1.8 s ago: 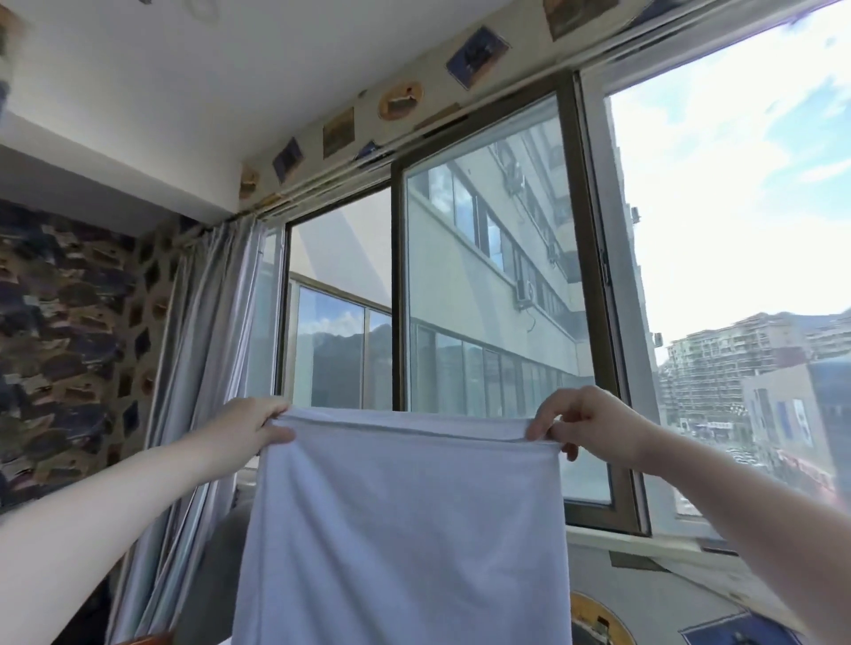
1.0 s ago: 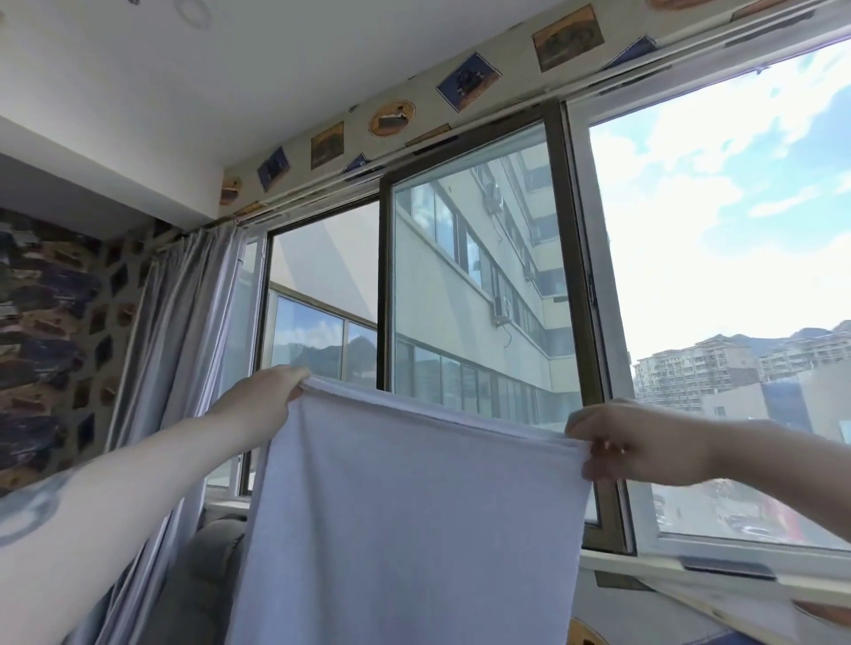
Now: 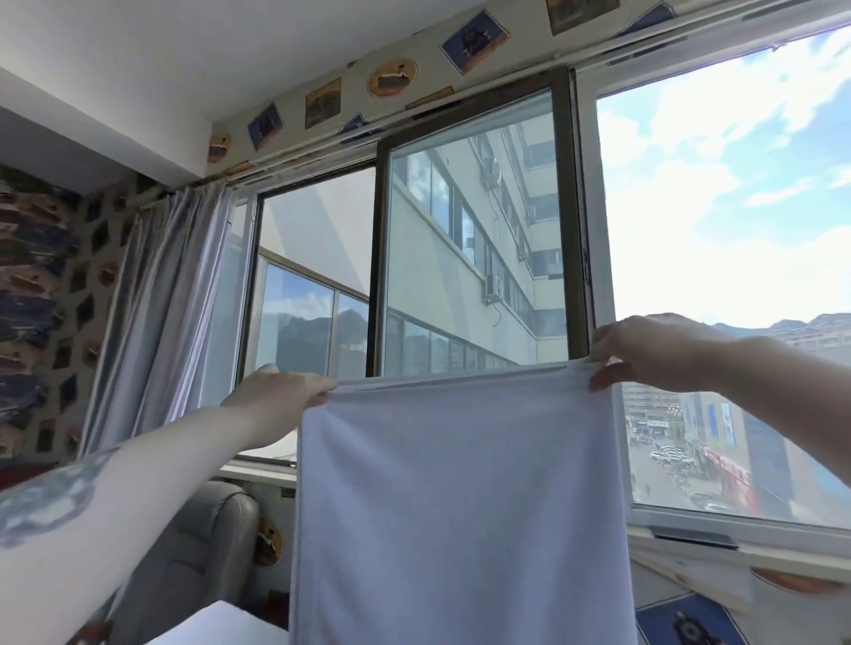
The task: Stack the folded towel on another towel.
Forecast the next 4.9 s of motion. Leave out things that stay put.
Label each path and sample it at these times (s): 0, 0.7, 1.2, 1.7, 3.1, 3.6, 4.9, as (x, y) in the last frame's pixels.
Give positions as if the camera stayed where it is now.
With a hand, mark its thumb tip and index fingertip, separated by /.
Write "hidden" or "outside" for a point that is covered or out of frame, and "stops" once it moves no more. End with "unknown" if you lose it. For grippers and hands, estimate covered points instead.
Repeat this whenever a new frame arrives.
large white towel: (463, 519) (450, 501) (430, 532) (417, 565) outside outside outside
left hand: (326, 387)/(327, 403) (319, 369)/(305, 383) (291, 354)/(302, 364) (263, 393)/(288, 389) outside outside outside
right hand: (580, 382)/(581, 372) (581, 368)/(592, 382) (564, 353)/(593, 368) (583, 393)/(582, 387) outside outside outside

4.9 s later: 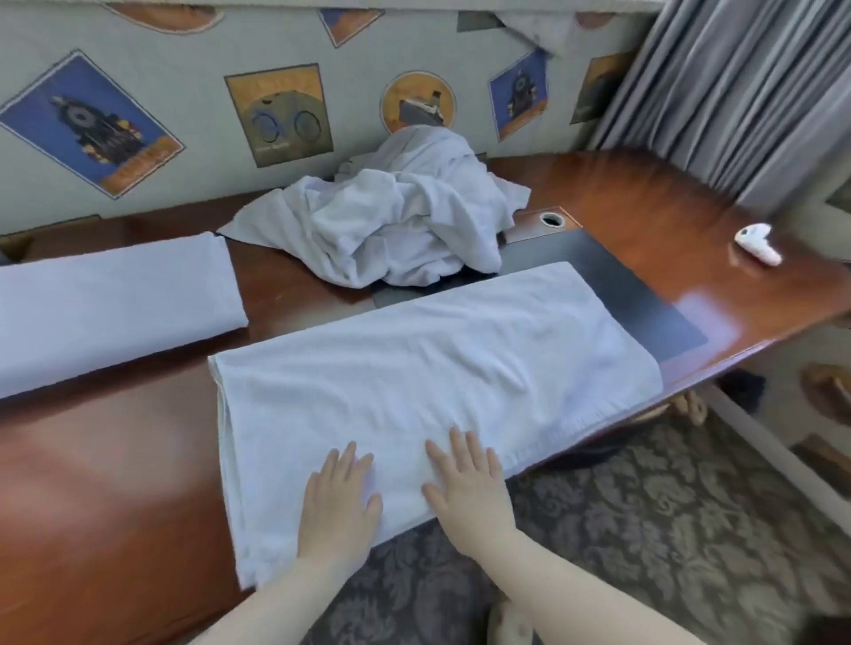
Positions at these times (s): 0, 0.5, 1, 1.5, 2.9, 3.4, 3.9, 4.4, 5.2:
large white towel: (432, 392) (454, 375) (518, 330) (491, 330) (522, 347) (566, 368) (559, 352) (592, 334) (646, 305)
left hand: (376, 479)/(369, 439) (571, 423)/(547, 383) (620, 354)/(617, 344) (509, 315)/(517, 319) (685, 401)/(675, 410) (609, 319)/(615, 309) (582, 311)/(578, 289) (632, 279)/(621, 260) (650, 247)/(640, 231)
right hand: (429, 478)/(432, 436) (635, 404)/(649, 383) (610, 324)/(629, 307) (597, 345)/(601, 339) (708, 375)/(684, 381) (691, 394)/(699, 389) (589, 363)/(600, 346) (638, 337)/(660, 315) (728, 303)/(741, 298)

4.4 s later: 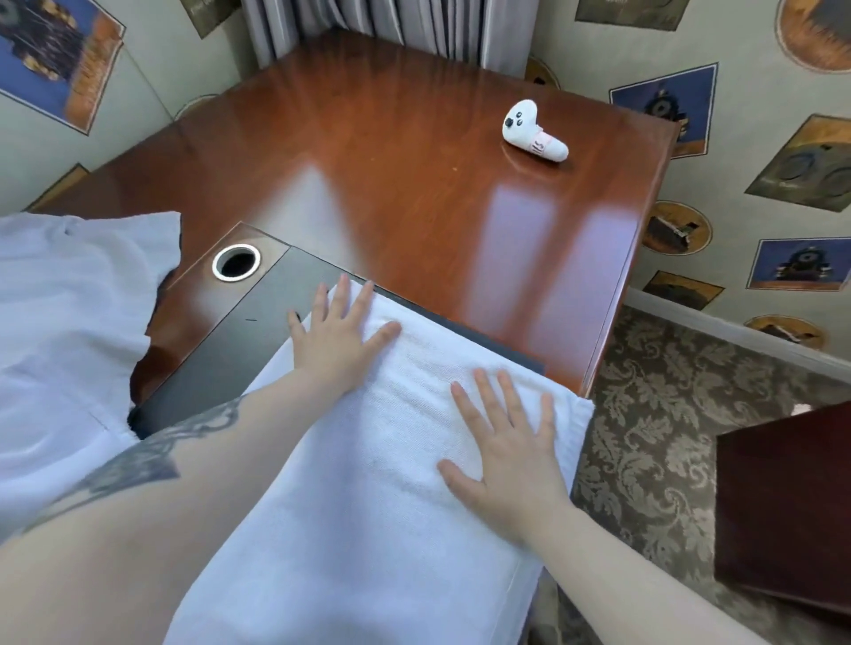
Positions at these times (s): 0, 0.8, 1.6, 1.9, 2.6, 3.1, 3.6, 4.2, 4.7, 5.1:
large white towel: (379, 485) (439, 337) (370, 433) (305, 556) (293, 592) (304, 574) (268, 597) (342, 577) (369, 520) (329, 633)
left hand: (395, 323)/(369, 285) (403, 219)/(379, 196) (285, 248)/(287, 239) (134, 332)/(170, 346) (169, 459)/(145, 468) (154, 498)/(148, 485) (372, 493)/(346, 432) (340, 445)/(365, 402) (325, 314)/(358, 304) (191, 490)/(238, 463)
right hand: (445, 458)/(458, 383) (536, 278)/(547, 249) (553, 370)/(564, 353) (520, 572)/(498, 584) (457, 630)/(475, 605) outside (406, 542)/(424, 520) (443, 479)/(451, 413) (504, 384)/(519, 373) (534, 628)/(494, 599)

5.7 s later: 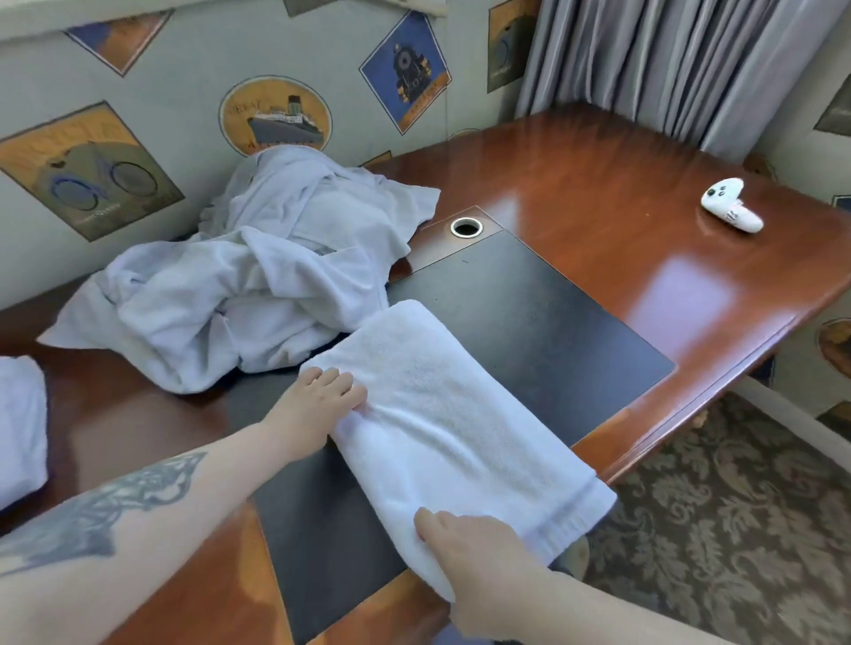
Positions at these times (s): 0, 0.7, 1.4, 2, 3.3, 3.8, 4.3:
large white towel: (452, 439) (437, 425) (435, 447) (426, 447) (428, 462) (425, 449) (433, 457)
left hand: (302, 427)/(345, 408) (449, 462)/(432, 417) (370, 465)/(308, 468) (274, 537)/(269, 541) (252, 522)/(265, 523) (404, 468)/(355, 456) (394, 514)/(353, 487)
right hand: (457, 584)/(424, 531) (481, 553)/(473, 484) (454, 334)/(443, 303) (435, 330)/(453, 335) (488, 338)/(510, 353) (412, 458)/(376, 431) (492, 355)/(486, 341)

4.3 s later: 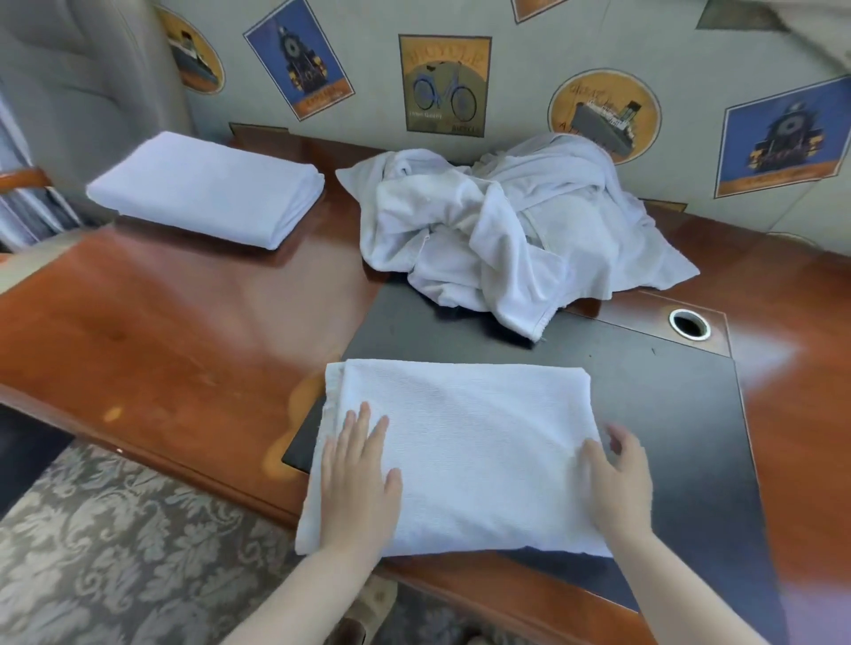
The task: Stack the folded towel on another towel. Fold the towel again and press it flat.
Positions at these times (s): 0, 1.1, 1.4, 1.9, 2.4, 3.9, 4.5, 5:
large white towel: (459, 456) (408, 450) (208, 431) (105, 312) (118, 191) (209, 183) (222, 194) (220, 192)
left hand: (396, 457)/(391, 411) (355, 467)/(360, 451) (110, 423)/(153, 405) outside/(48, 285) (50, 142)/(82, 165) (184, 174)/(190, 149) (209, 150)/(210, 130) (204, 147)/(202, 128)
right hand: (587, 441)/(595, 426) (475, 474)/(476, 450) (247, 425)/(280, 422) (116, 290)/(179, 292) (127, 155)/(169, 184) (214, 189)/(237, 171) (247, 161)/(271, 150) (253, 159)/(271, 145)

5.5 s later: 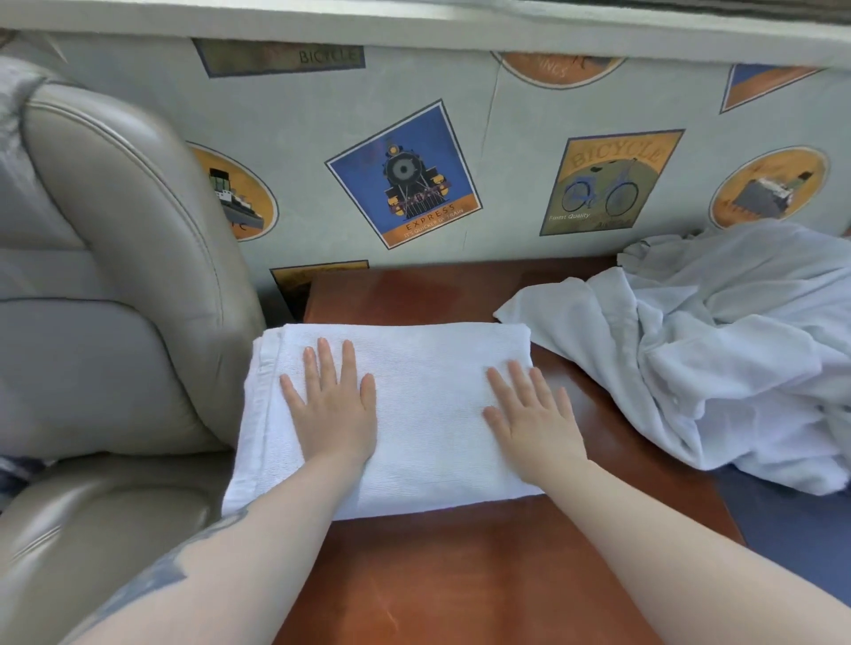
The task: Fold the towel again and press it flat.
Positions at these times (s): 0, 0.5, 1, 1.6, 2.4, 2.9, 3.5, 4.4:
small white towel: hidden (812, 397) (846, 393) outside outside hidden outside outside
left hand: (364, 374)/(341, 338) (547, 478)/(533, 423) (736, 441)/(711, 390) (829, 614)/(811, 567) outside outside outside outside
right hand: (492, 404)/(495, 365) (577, 496)/(568, 437) outside outside/(828, 580) outside outside outside outside

